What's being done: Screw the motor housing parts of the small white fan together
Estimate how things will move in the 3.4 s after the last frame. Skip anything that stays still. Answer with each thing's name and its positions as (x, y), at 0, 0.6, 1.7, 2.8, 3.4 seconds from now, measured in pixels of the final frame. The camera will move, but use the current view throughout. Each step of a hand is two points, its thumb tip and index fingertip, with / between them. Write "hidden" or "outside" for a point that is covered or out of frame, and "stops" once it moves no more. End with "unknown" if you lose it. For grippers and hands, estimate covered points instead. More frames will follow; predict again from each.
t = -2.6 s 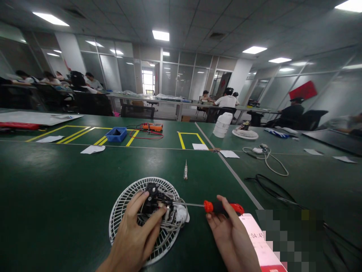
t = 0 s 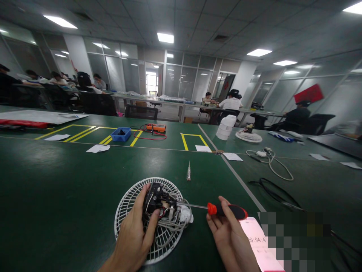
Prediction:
right hand: (222, 198)/(222, 196) (221, 198)/(219, 194) (223, 203)/(222, 194) (219, 206)/(224, 196) (217, 200)/(221, 207)

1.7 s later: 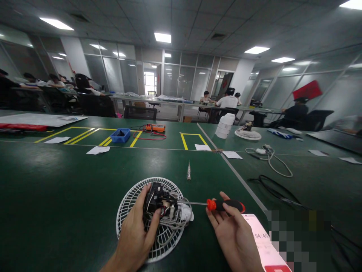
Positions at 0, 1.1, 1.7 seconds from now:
right hand: (223, 200)/(222, 193) (219, 204)/(224, 195) (218, 198)/(221, 205)

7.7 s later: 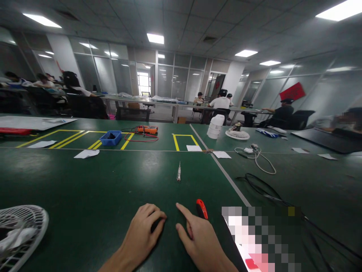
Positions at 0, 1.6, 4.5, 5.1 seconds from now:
white fan grille with motor assembly: (18, 236) (58, 223) (150, 206) (150, 206)
left hand: (164, 218)/(167, 219) (87, 195)/(61, 179) (145, 227)/(150, 233) (144, 229)/(148, 235)
right hand: (179, 225)/(174, 208) (165, 242)/(159, 212) (194, 219)/(191, 226) (202, 213)/(207, 192)

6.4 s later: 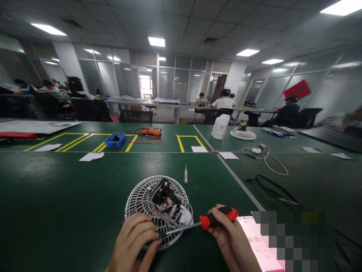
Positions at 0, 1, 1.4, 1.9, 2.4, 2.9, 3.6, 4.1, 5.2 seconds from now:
white fan grille with motor assembly: (158, 212) (158, 212) (158, 212) (158, 212) (159, 211) (156, 217) stops
red and black screwdriver: (210, 221) (210, 222) (208, 220) (210, 215) (220, 210) (219, 211) stops
left hand: (154, 235)/(158, 237) (152, 235)/(157, 236) (154, 238)/(160, 238) (157, 233)/(152, 213) (159, 220)/(143, 190) (159, 225)/(144, 196) (159, 224)/(146, 196) (160, 226)/(144, 198) (161, 230)/(147, 200)
right hand: (213, 205)/(215, 209) (216, 213)/(218, 202) (215, 203)/(217, 199) (217, 208)/(220, 204) (226, 206)/(234, 209) (225, 207)/(233, 207) (222, 205)/(230, 205) (225, 202)/(231, 199) (228, 202)/(229, 201)

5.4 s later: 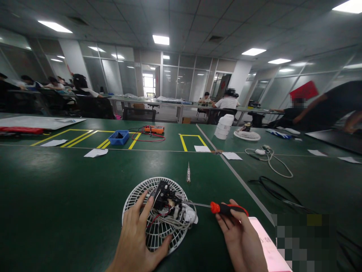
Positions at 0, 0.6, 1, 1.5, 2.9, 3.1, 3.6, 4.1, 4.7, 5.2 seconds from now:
left hand: (163, 228)/(151, 198) (158, 231)/(150, 198) (158, 229)/(148, 200) (162, 249)/(170, 253) (168, 247)/(183, 243) (169, 247)/(182, 243) (170, 247)/(180, 245) (167, 248)/(178, 246) (163, 247)/(179, 238) (160, 247)/(175, 239)
right hand: (230, 205)/(233, 201) (228, 203)/(231, 202) (228, 203)/(231, 202) (228, 201)/(231, 201) (226, 200)/(230, 199) (230, 204)/(231, 198) (224, 199)/(230, 210) (222, 201)/(231, 209) (225, 199)/(231, 208) (226, 199)/(229, 203)

